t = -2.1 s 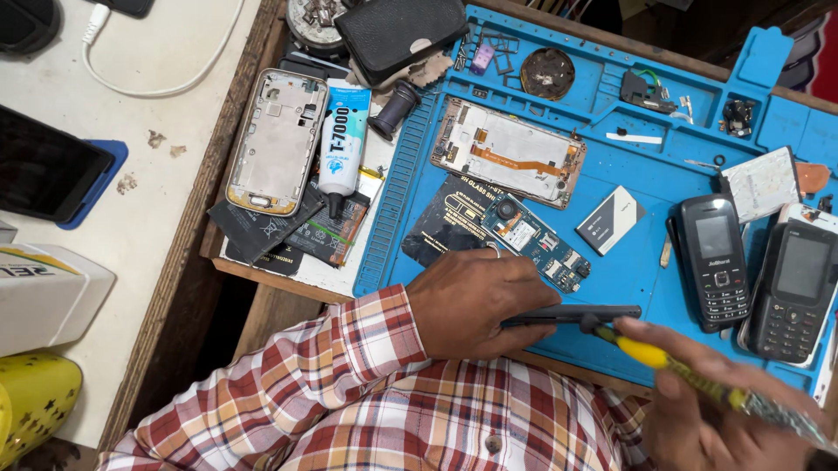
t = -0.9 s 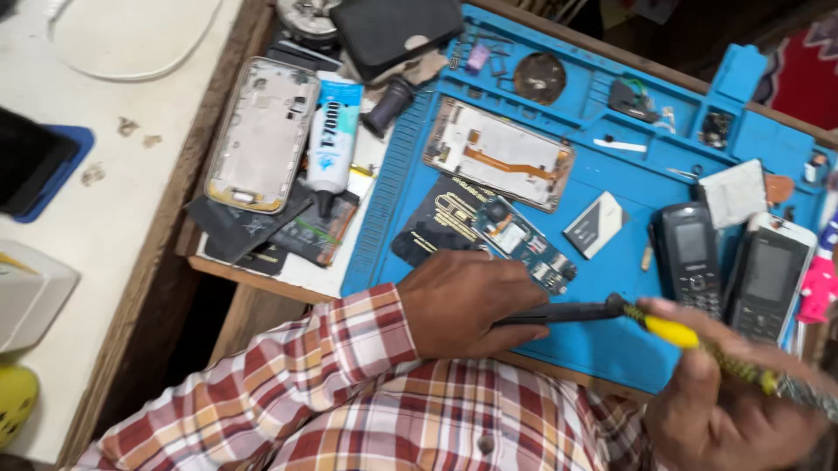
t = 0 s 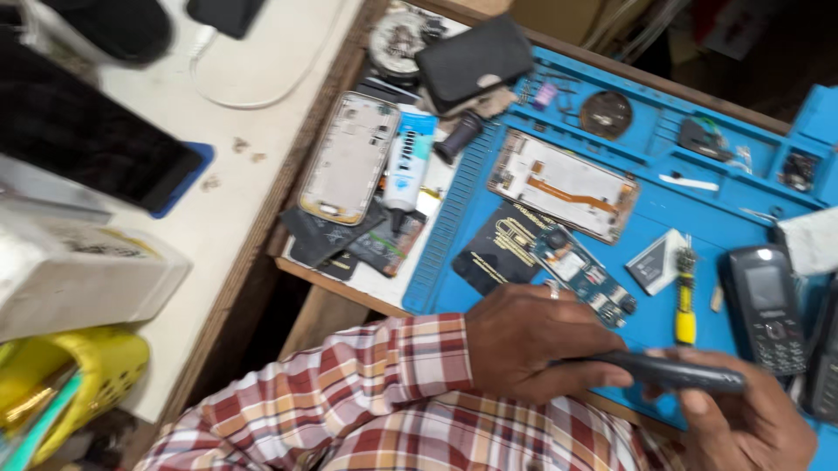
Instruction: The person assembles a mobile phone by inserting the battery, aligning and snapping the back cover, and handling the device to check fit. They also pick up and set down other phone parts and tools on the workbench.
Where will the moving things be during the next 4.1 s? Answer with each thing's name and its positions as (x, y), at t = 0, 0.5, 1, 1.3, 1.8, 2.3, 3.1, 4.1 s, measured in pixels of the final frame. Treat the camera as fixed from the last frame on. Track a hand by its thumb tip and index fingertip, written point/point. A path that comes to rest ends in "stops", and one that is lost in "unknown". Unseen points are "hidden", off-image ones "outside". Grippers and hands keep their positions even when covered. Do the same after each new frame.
black Jio keypad phone: (661, 372) (677, 372) (369, 122) (368, 125) (382, 130) stops
rounded black JioBharat phone: (766, 310) (766, 310) (766, 310) (766, 310) (789, 325) (640, 388) (652, 379) (594, 345)
dark grey keypad phone: (826, 366) (826, 366) (826, 366) (826, 366) (826, 366) (826, 366) (796, 377) (479, 198)
left hand: (617, 384)/(608, 362) (613, 364)/(647, 362) (377, 149)/(346, 89) (384, 160)/(348, 104) (563, 350)/(569, 258) (619, 380)/(648, 330) (644, 426)/(661, 334) (510, 224)/(470, 205)
right hand: (689, 380)/(686, 361) (696, 383)/(694, 340) (802, 364)/(836, 357) (761, 358)/(831, 337) (781, 384)/(810, 333) (818, 371)/outside (751, 385)/(789, 336) (654, 356)/(634, 329)

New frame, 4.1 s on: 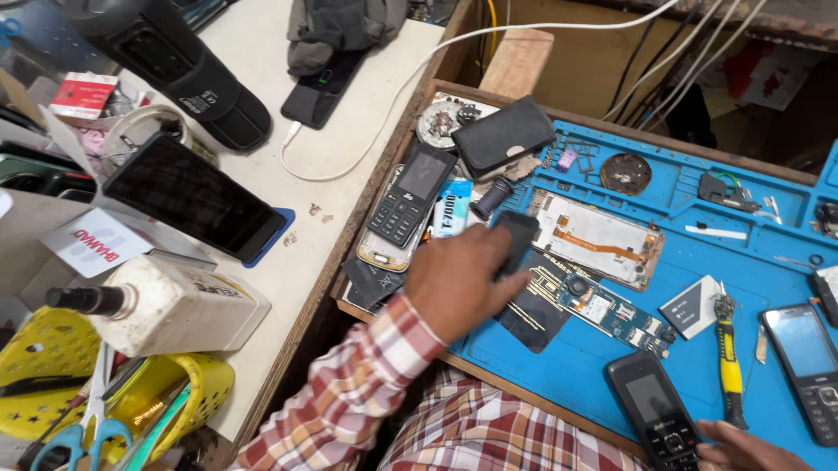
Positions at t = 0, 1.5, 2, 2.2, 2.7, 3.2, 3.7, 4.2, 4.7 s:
rounded black JioBharat phone: (657, 412) (669, 423) (651, 434) (655, 422) stops
dark grey keypad phone: (508, 249) (490, 262) stops
phone circuit board with screen: (615, 315) (615, 315) (616, 318) (639, 334) (815, 388) (715, 386) (602, 332) (595, 328) (593, 326)
black phone front housing with keypad: (808, 370) (808, 370) (808, 370) (808, 370) (808, 370) (808, 370) (808, 370) outside (827, 366)
left hand: (533, 270)/(499, 254) (599, 423)/(651, 377) (603, 463)/(623, 418) (592, 339)/(593, 315) (593, 364)/(590, 329) (628, 420)/(643, 342) (559, 303)/(588, 314) (570, 304)/(582, 331) (579, 311)/(601, 317)
right hand: (727, 427)/(702, 396) (648, 465)/(697, 414) (640, 362)/(664, 313) (638, 357)/(676, 334) outside (770, 432)/(799, 397) (827, 394)/outside outside outside

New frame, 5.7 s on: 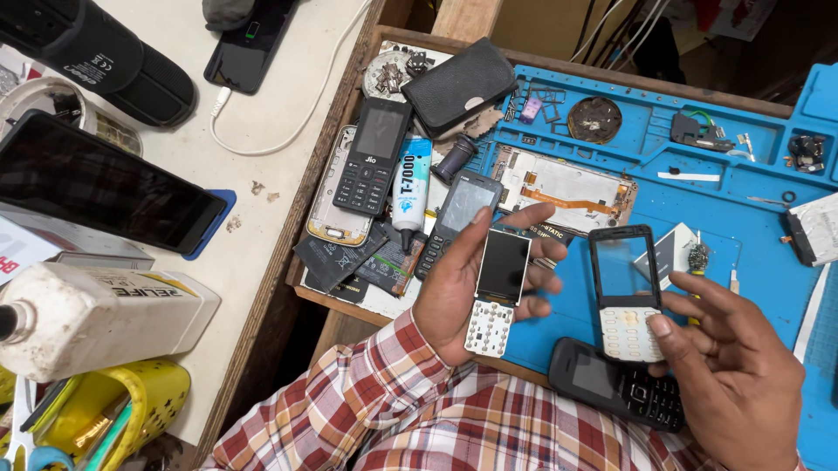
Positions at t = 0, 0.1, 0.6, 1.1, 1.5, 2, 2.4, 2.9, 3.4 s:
phone circuit board with screen: (498, 293) (500, 294) (510, 309) (519, 315) (526, 318) (637, 305) (563, 275) (540, 281) (531, 284)
black phone front housing with keypad: (627, 293) (627, 291) (586, 298) (556, 282) (548, 281) (545, 295) (541, 297) (538, 284) (529, 287)
left hand: (481, 208)/(550, 209) (504, 228)/(546, 205) (503, 238)/(551, 209) (512, 245)/(558, 220) (482, 230)/(541, 203) (515, 250)/(545, 223) (522, 252)/(555, 226) (520, 253)/(545, 212) (506, 236)/(544, 197)
right hand: (659, 324)/(681, 280) (657, 324)/(679, 279) (607, 332)/(623, 275) (490, 371)/(541, 278) (522, 360)/(554, 279) (629, 314)/(652, 291) (553, 317)/(560, 297) (508, 351)/(539, 299) (536, 358)/(540, 316)

